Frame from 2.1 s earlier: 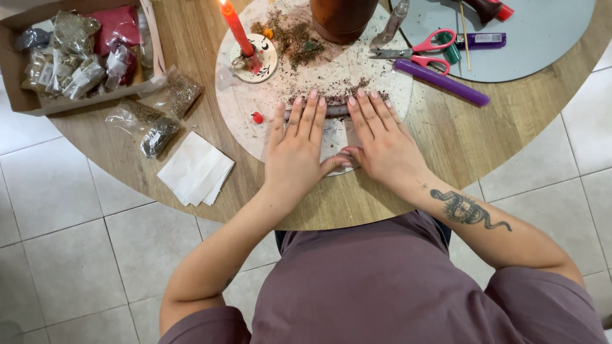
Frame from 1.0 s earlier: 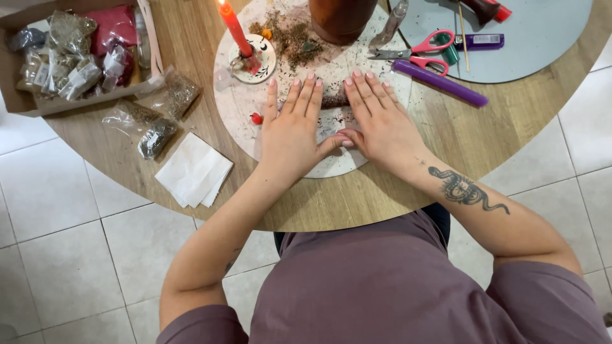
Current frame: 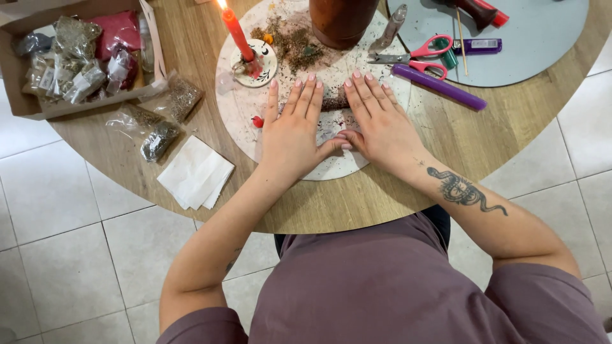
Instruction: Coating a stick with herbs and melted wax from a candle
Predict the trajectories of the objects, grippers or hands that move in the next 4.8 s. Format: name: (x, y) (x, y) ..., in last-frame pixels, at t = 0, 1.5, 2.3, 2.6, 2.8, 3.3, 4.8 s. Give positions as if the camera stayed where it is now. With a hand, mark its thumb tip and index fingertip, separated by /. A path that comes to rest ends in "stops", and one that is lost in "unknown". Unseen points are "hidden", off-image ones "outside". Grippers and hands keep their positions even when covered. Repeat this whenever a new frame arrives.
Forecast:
herb-coated taper candle: (333, 104) (338, 121) (361, 46) (331, 10) (303, 11) (331, 34) (339, 56)
left hand: (352, 143)/(319, 87) (351, 173)/(322, 113) (282, 92)/(247, 35) (327, 33)/outside (310, 37)/(304, 12) (332, 58)/(327, 40) (335, 67)/(337, 45)
right hand: (340, 134)/(346, 85) (345, 156)/(357, 107) (379, 96)/(370, 83) (349, 73)/(335, 66) (338, 45)/(325, 31) (329, 36)/(322, 11) (344, 36)/(337, 24)

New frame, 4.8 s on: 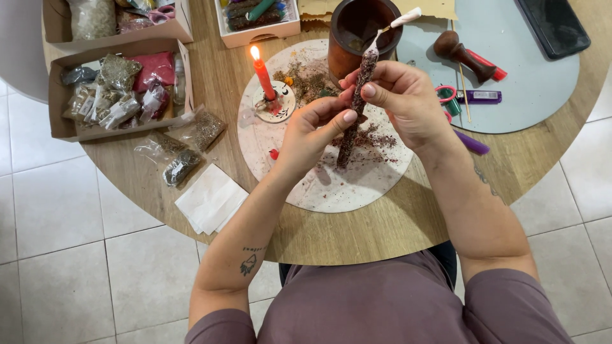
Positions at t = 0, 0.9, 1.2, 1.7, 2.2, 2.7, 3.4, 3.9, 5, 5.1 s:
herb-coated taper candle: (357, 105) (328, 87) (327, 89) (332, 79) (336, 79) (332, 79) (340, 87) (341, 93) (328, 84) (323, 82)
left hand: (352, 115)/(354, 95) (333, 101)/(343, 89) (336, 105)/(346, 89) (333, 103)/(343, 85) (343, 110)/(350, 94) (333, 101)/(342, 88) (348, 110)/(351, 95) (352, 113)/(351, 100) (337, 106)/(334, 92) (337, 107)/(332, 90)
right hand: (363, 91)/(356, 79) (331, 142)/(334, 131) (330, 143)/(333, 127) (328, 138)/(330, 119) (332, 138)/(332, 119) (335, 139)/(329, 127) (344, 126)/(338, 115) (349, 123)/(336, 125) (337, 139)/(325, 125) (337, 140)/(325, 131)

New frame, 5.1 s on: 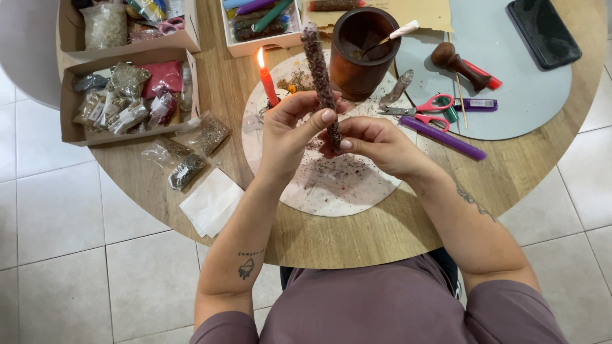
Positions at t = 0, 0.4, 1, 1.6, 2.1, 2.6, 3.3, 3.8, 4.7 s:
herb-coated taper candle: (323, 89) (321, 89) (332, 89) (336, 91) (338, 94) (330, 95) (327, 94) (328, 93) (333, 87)
left hand: (337, 112)/(332, 96) (337, 112)/(332, 97) (340, 113)/(330, 102) (343, 119)/(332, 108) (337, 119)/(331, 108) (334, 115)/(338, 106) (334, 117)/(335, 105) (336, 115)/(329, 106) (335, 113)/(337, 109)
right hand: (337, 144)/(326, 135) (334, 150)/(321, 137) (326, 153)/(327, 145) (330, 156)/(329, 140) (334, 152)/(334, 143) (340, 149)/(329, 148) (335, 161)/(324, 152) (328, 156)/(323, 145) (334, 149)/(328, 135)

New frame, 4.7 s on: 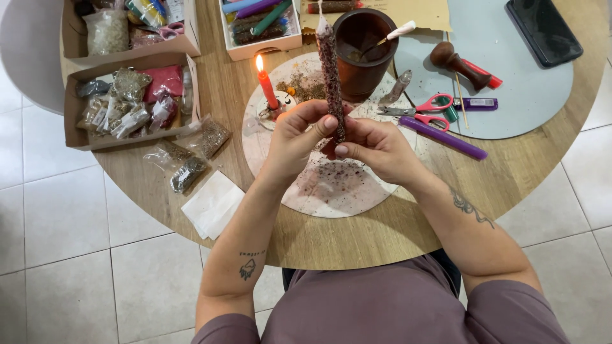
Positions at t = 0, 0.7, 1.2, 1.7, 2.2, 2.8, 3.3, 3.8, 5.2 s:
herb-coated taper candle: (333, 88) (321, 94) (312, 100) (314, 105) (310, 110) (308, 120) (309, 103) (309, 96) (320, 72)
left hand: (335, 114)/(337, 109) (328, 110)/(335, 89) (321, 104)/(327, 82) (319, 106)/(321, 84) (315, 102)/(315, 75) (295, 99)/(302, 76) (305, 98)/(307, 68) (320, 106)/(315, 73) (326, 106)/(336, 88)
right hand: (334, 150)/(328, 136) (330, 159)/(331, 143) (324, 160)/(329, 143) (322, 158)/(329, 145) (322, 159)/(328, 144) (323, 161)/(327, 147) (326, 163)/(329, 148) (326, 157)/(328, 139) (337, 146)/(335, 133)

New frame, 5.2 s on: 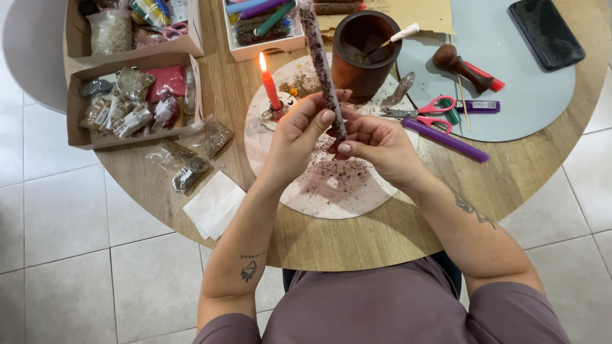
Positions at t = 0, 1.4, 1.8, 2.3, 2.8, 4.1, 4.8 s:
herb-coated taper candle: (323, 75) (334, 71) (334, 69) (332, 69) (358, 77) (379, 86) (385, 95)
left hand: (329, 108)/(340, 90) (336, 113)/(350, 92) (336, 113)/(350, 94) (335, 111)/(346, 90) (353, 123)/(361, 109) (363, 130)/(374, 132) (374, 136)/(382, 129)
right hand: (339, 148)/(337, 135) (334, 148)/(342, 132) (337, 142)/(344, 130) (338, 139)/(336, 125) (375, 105)/(367, 91) (373, 109)/(365, 90) (375, 113)/(369, 95)

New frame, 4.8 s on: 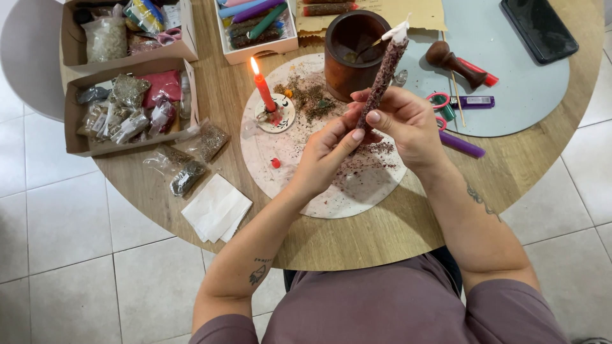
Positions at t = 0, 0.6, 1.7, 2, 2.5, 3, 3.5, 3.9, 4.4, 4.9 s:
herb-coated taper candle: (377, 93) (376, 97) (371, 126) (380, 118) (387, 97) (398, 90) (399, 90) (398, 92) (356, 147) (344, 162)
left hand: (367, 134)/(375, 126) (369, 132)/(375, 129) (375, 138)/(385, 132) (374, 148)/(379, 136) (373, 147)/(384, 139) (377, 155)/(383, 153) (376, 152)/(380, 151) (375, 151)/(378, 152) (293, 113)/(292, 99) (312, 167)/(314, 155)
right hand: (367, 111)/(361, 93) (367, 108)/(358, 91) (367, 110)/(362, 94) (373, 98)/(378, 79) (385, 91)/(385, 73) (393, 83)/(406, 67) (387, 88)/(407, 68) (386, 92)/(408, 71) (357, 158)/(353, 140) (367, 163)/(367, 145)

